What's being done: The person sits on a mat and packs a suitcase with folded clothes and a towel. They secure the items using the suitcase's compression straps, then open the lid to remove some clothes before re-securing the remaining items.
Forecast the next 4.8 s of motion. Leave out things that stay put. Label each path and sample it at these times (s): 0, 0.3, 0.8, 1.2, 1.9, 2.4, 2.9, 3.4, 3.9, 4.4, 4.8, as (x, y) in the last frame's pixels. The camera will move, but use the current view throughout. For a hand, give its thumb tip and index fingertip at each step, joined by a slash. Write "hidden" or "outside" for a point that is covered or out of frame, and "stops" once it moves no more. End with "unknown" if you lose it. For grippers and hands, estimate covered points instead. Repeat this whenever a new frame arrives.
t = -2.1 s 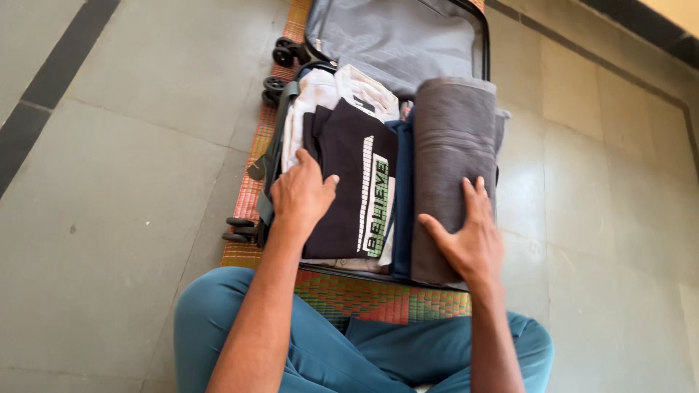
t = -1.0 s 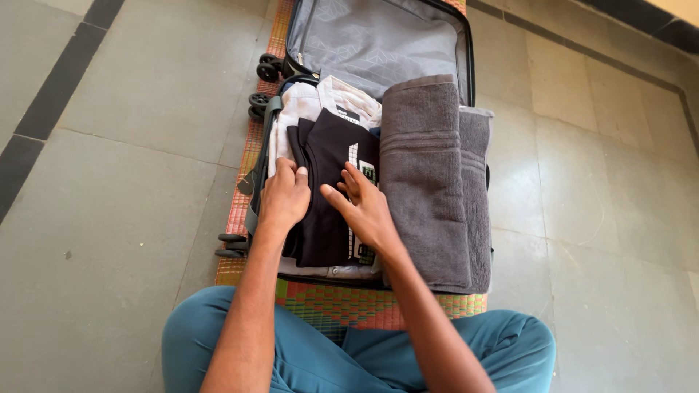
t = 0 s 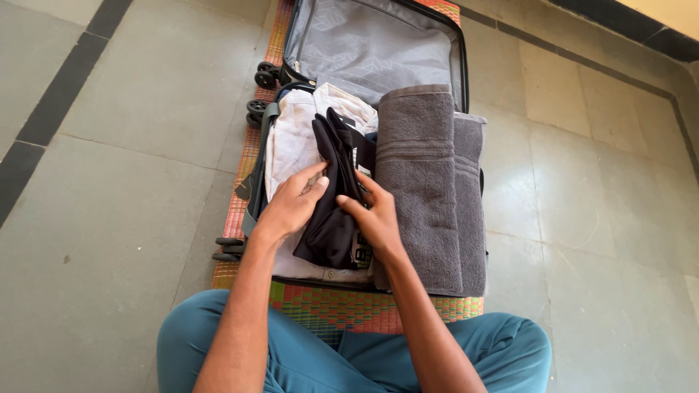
black printed T-shirt: (336, 191) (338, 188) (373, 197) (319, 196) (333, 102) (338, 161) (326, 171) (321, 185) (314, 188) (314, 184) (309, 187)
left hand: (326, 179)/(324, 161) (329, 183)/(325, 162) (303, 167)/(298, 143) (265, 122)/(274, 92) unknown
right hand: (341, 199)/(350, 169) (346, 198)/(354, 169) (430, 210)/(437, 176) (390, 236)/(406, 194) (359, 188)/(366, 164) (408, 201)/(373, 189) (364, 225)/(380, 199) (370, 255)/(372, 214) (367, 281)/(366, 251) (263, 133)/(256, 95) (266, 127)/(273, 92)

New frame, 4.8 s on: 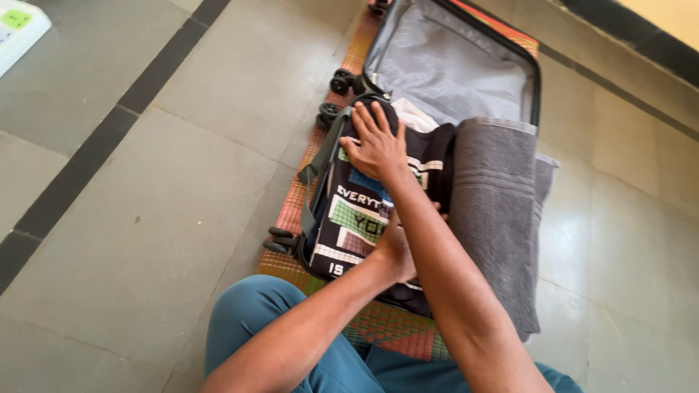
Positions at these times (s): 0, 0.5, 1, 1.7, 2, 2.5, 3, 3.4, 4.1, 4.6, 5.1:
black printed T-shirt: (374, 204) (385, 203) (392, 221) (396, 207) (395, 201) (350, 189) stops
gray towel: (497, 218) (497, 218) (497, 218) (497, 218) (497, 218) (488, 224) (447, 221) stops
gray compression strap with buckle: (308, 175) (308, 175) (308, 175) (308, 175) (308, 175) (308, 175) (308, 175) (308, 175) (304, 186) (296, 163) (395, 146)
left hand: (436, 257)/(441, 220) (357, 268)/(366, 214) (375, 262)/(366, 207) (390, 272)/(389, 206) (383, 285)/(410, 227) (426, 245)/(434, 230) (374, 168)/(388, 175) (385, 195)/(377, 165) (302, 187)/(293, 200) (291, 155)/(297, 158) (390, 155)/(387, 149)
right hand: (343, 141)/(355, 108) (352, 144)/(364, 112) (370, 160)/(383, 131) (422, 176)/(456, 162) (413, 231)/(430, 203) (503, 276)/(532, 269) (426, 272)/(431, 245) (390, 285)/(412, 246) (351, 215)/(370, 179) (375, 190)/(399, 151) (466, 268)/(504, 242)

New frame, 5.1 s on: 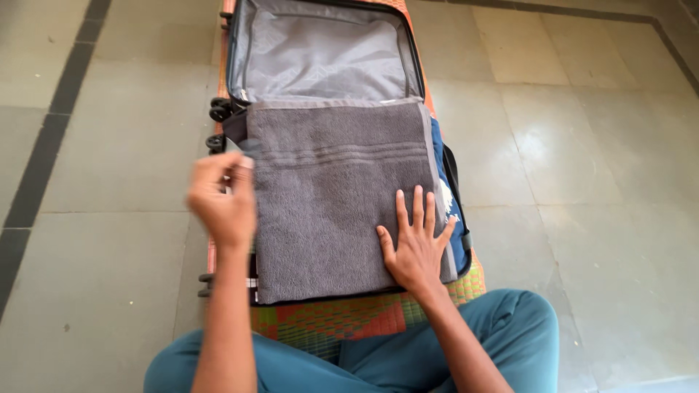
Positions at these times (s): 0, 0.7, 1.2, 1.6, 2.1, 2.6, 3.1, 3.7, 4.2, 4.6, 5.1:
gray towel: (344, 196) (344, 196) (344, 196) (344, 196) (344, 196) (344, 196) (348, 198) (297, 178) (285, 181) (290, 183) (282, 187)
blue polo shirt: (448, 196) (448, 196) (448, 196) (448, 196) (448, 196) (448, 196) (448, 196) (448, 196) (448, 196) (448, 196) (396, 189)
gray compression strap with buckle: (242, 153) (289, 183) (157, 166) (208, 157) (282, 190) (279, 180) stops
left hand: (246, 162)/(241, 158) (309, 195)/(308, 180) (134, 158)/(142, 152) (203, 145)/(214, 136) (329, 201)/(310, 168) (330, 197)/(312, 163) (329, 195)/(314, 159) (270, 167)/(267, 152) (251, 177)/(239, 162) (258, 178)/(240, 168) (252, 178)/(235, 167)
right hand: (377, 227)/(399, 190) (391, 176)/(405, 140) (383, 184)/(399, 151) (384, 184)/(399, 151) (384, 164)/(401, 135) (410, 212)/(427, 181) (438, 254)/(443, 237) (323, 278)/(324, 253) (349, 196)/(362, 160) (418, 188)/(435, 166) (416, 193)/(428, 167)

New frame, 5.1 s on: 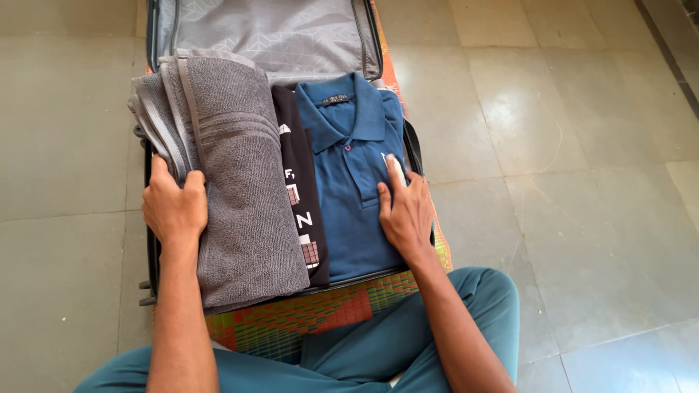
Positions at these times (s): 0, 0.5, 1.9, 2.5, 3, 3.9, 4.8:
gray towel: (235, 180) (235, 178) (236, 180) (240, 183) (234, 182) (307, 186) (306, 193)
blue polo shirt: (360, 177) (362, 177) (371, 178) (368, 181) (415, 189) stops
left hand: (195, 175)/(174, 163) (195, 177)/(169, 160) (194, 180)/(167, 163) (196, 181)/(163, 160) (195, 175)/(166, 158) (311, 187)/(322, 138) (330, 222)/(324, 176)
right hand: (381, 182)/(393, 153) (390, 172)/(394, 153) (332, 138)/(326, 123) (324, 171)/(334, 136) (312, 227)/(317, 191) (438, 200)/(425, 181) (360, 225)/(371, 191)

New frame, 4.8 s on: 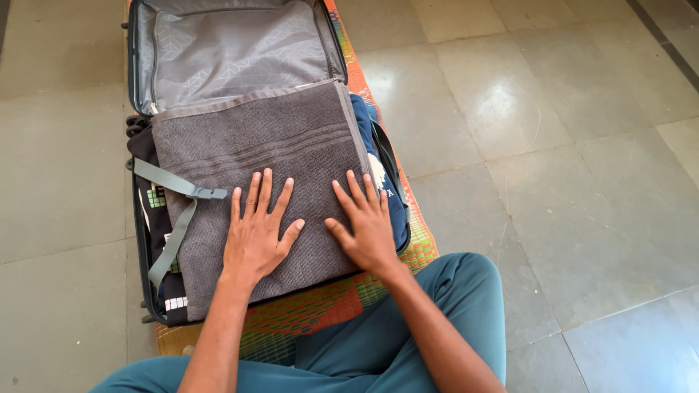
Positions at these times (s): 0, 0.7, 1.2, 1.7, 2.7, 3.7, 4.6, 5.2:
gray compression strap with buckle: (197, 192) (197, 192) (197, 192) (197, 192) (197, 192) (218, 190) (238, 196) (242, 195)
gray compression strap with buckle: (388, 158) (406, 191) (406, 184) (416, 152) (293, 168) (286, 178) (285, 184) (281, 186)
left hand: (302, 221)/(289, 178) (306, 217)/(293, 177) (304, 219)/(291, 179) (305, 220)/(292, 181) (291, 212)/(287, 186) (253, 200)/(248, 180) (262, 201)/(250, 165) (257, 200)/(252, 169)
right hand: (333, 220)/(340, 186) (403, 174)/(392, 173) (398, 173)/(388, 173) (424, 156)/(422, 151) (283, 165)/(277, 164) (281, 173)/(268, 164) (276, 175)/(268, 172) (277, 175)/(266, 172)

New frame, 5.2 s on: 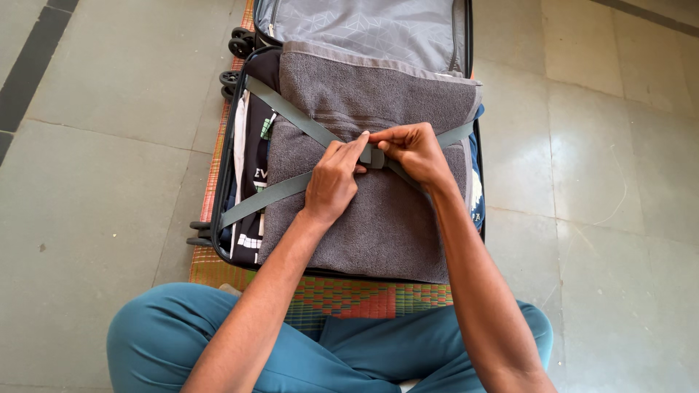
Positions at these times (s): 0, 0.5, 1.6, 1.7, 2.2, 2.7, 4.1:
gray compression strap with buckle: (380, 157) (386, 154) (411, 154) stops
left hand: (351, 162)/(364, 130) (356, 160)/(365, 132) (450, 135)/(464, 104) (470, 122)/(483, 98) (473, 122)/(486, 89) (390, 157)/(383, 111) (309, 231)/(304, 159)
right hand: (379, 145)/(370, 138) (374, 172)/(377, 128) (422, 195)/(455, 164) (423, 198)/(458, 166) stops

